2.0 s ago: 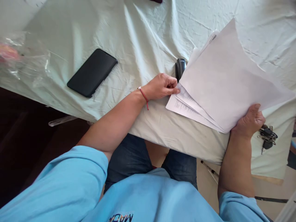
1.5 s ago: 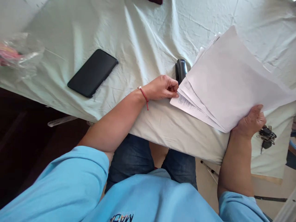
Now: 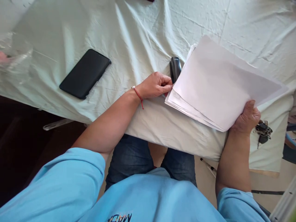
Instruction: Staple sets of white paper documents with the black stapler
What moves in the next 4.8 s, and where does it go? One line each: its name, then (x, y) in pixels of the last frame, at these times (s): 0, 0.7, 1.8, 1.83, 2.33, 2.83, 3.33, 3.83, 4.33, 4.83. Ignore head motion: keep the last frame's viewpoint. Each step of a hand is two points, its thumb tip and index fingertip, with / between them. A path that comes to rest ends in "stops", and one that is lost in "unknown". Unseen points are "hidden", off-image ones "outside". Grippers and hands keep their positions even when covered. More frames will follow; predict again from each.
stack of white paper sheets: (220, 85) (215, 87) (224, 90) (224, 90) (223, 85) (207, 93) (202, 102) (197, 110) (198, 116) (196, 113)
left hand: (170, 89)/(167, 92) (182, 85)/(160, 88) (179, 98)/(172, 87) (178, 99)/(173, 87) (181, 96)/(177, 88) (182, 91)/(174, 89) (182, 81)/(176, 89) (182, 90)/(177, 83) (178, 91)/(176, 83) (181, 90)/(174, 77)
right hand: (254, 97)/(243, 102) (245, 100)/(242, 104) (229, 118)/(246, 103) (228, 118)/(244, 104) (225, 111)/(238, 102) (227, 104)/(230, 103) (222, 112)/(225, 111) (225, 110)/(225, 110) (227, 107)/(226, 108) (227, 105)/(226, 107)

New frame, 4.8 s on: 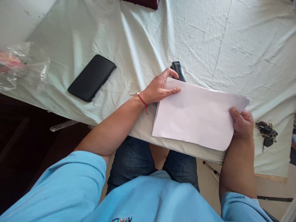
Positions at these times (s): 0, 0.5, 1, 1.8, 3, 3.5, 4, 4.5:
stack of white paper sheets: (198, 115) (202, 106) (203, 108) (203, 122) (206, 114) (208, 113) (207, 114) (205, 116)
left hand: (183, 92)/(176, 80) (185, 92)/(182, 91) (185, 94)/(183, 93) (173, 93)/(175, 97) (179, 90)/(189, 81) (174, 89)/(186, 82) (173, 88)/(184, 85) (189, 65)/(184, 70)
right hand: (230, 107)/(229, 109) (233, 110)/(237, 109) (229, 116)/(240, 103) (225, 110)/(228, 115) (230, 109)/(233, 108) (234, 109)/(237, 108) stops

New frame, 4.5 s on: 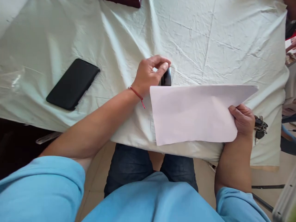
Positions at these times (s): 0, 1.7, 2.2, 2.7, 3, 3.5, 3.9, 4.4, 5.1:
stack of white paper sheets: (198, 113) (201, 95) (199, 95) (207, 86) (210, 82) (211, 82) (212, 81) (213, 80) (216, 78)
black stapler: (166, 75) (158, 70) stops
left hand: (175, 64)/(172, 69) (174, 86)/(160, 87) (171, 83)/(156, 85) (172, 83)/(159, 88) (169, 89)/(163, 89) (168, 93)/(163, 91) (164, 104)/(164, 95) (167, 92)/(158, 93) (163, 97)/(162, 95)
right hand: (226, 106)/(228, 105) (229, 99)/(229, 100) (228, 98)/(229, 101) (237, 97)/(234, 101) (241, 97)/(238, 99) (243, 98)/(239, 101) (244, 97)/(239, 101) (244, 97)/(241, 99) (249, 98)/(244, 100)

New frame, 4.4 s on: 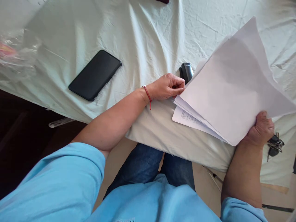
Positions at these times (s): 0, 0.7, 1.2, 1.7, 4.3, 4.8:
stack of white paper sheets: (235, 89) (238, 87) (246, 84) (245, 89) (238, 88) (225, 97)
left hand: (185, 95)/(176, 94) (180, 99)/(180, 97) (181, 107)/(182, 104) (183, 102)/(182, 102) (191, 98)/(180, 98) (191, 97)/(170, 100)

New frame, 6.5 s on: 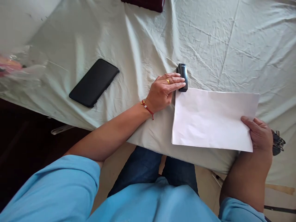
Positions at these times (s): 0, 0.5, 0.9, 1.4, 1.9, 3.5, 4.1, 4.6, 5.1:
stack of white paper sheets: (214, 119) (215, 119) (214, 130) (218, 104) (210, 101) (225, 87) (228, 84) (231, 82) (233, 81)
black stapler: (182, 78) (181, 78) (178, 72) stops
left hand: (174, 88)/(185, 86) (171, 92)/(186, 88) (174, 86)/(184, 84) (185, 90)/(171, 93) (184, 84)/(163, 91) (180, 97)/(165, 97) (182, 98)/(166, 98) (178, 102)/(168, 100) (176, 96)/(170, 98)
right hand: (237, 118)/(239, 116) (238, 119)/(240, 116) (240, 120)/(245, 120) (243, 112)/(247, 121) (236, 112)/(241, 111) unknown

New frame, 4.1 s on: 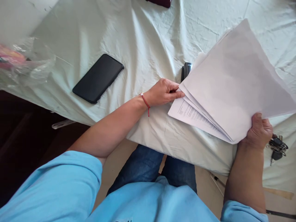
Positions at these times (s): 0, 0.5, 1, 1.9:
stack of white paper sheets: (235, 86) (237, 84) (240, 83) (222, 101)
left hand: (187, 98)/(170, 97) (182, 102)/(172, 100) (181, 96)/(175, 98) (181, 91)/(177, 92)
right hand: (257, 111)/(253, 122) (259, 110)/(255, 121) (261, 111)/(257, 119) (247, 117)/(253, 118)

